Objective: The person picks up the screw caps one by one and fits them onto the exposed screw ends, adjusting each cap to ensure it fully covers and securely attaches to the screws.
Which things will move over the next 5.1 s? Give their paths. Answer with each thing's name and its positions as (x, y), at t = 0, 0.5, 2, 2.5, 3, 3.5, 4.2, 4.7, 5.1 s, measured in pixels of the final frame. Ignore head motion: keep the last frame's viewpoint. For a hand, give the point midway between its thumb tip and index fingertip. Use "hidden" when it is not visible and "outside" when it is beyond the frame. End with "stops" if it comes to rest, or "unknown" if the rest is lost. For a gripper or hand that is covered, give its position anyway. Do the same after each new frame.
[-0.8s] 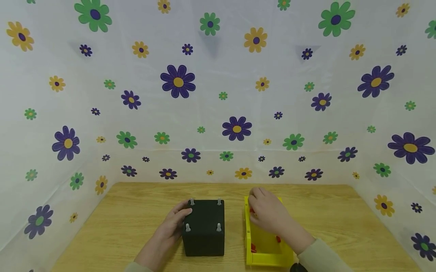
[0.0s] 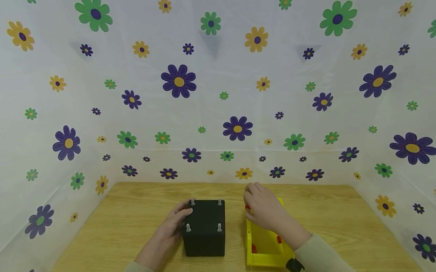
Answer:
red screw cap: (247, 207) (244, 205) (229, 197) (221, 196) (212, 196) (206, 196) (201, 197) (198, 198) (196, 198)
right hand: (240, 202) (236, 201) (221, 192) (214, 192) (205, 193) (200, 192) (195, 194) (191, 195) (190, 194)

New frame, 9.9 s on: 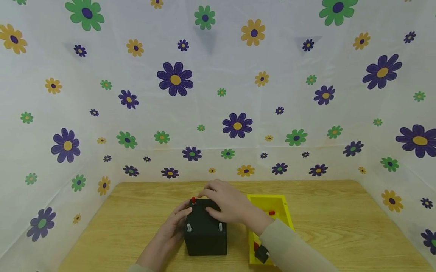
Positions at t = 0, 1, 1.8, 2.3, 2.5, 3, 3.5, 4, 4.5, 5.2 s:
right hand: (196, 198) (203, 199) (210, 199) (216, 199) (219, 198) (226, 197) (233, 197) (238, 196) (243, 196) (248, 200)

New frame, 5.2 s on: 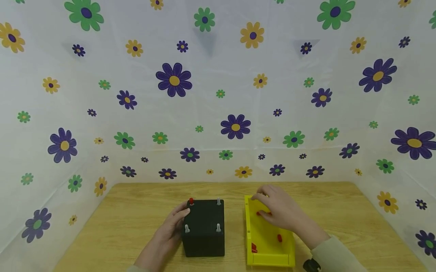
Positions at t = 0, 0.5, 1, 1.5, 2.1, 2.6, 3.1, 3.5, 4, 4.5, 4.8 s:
right hand: (246, 201) (248, 204) (248, 207) (246, 208) (245, 207) (247, 205) (249, 205) (250, 207) stops

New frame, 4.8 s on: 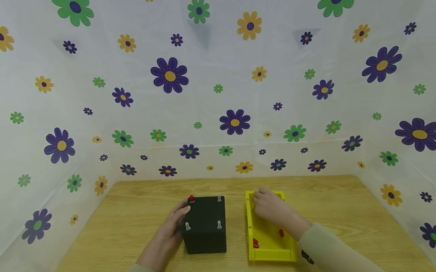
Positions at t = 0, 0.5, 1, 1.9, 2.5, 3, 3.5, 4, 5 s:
right hand: (253, 204) (252, 208) (252, 210) (250, 204) (249, 201) (247, 199) (247, 196) (245, 195) (238, 191)

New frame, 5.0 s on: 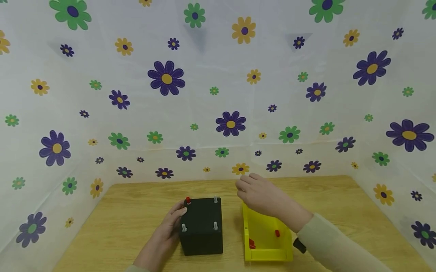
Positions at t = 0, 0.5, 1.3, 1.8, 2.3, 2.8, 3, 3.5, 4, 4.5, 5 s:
right hand: (234, 192) (229, 192) (224, 191) (222, 191) (219, 191) (216, 191) (216, 190) (213, 189) (210, 189) stops

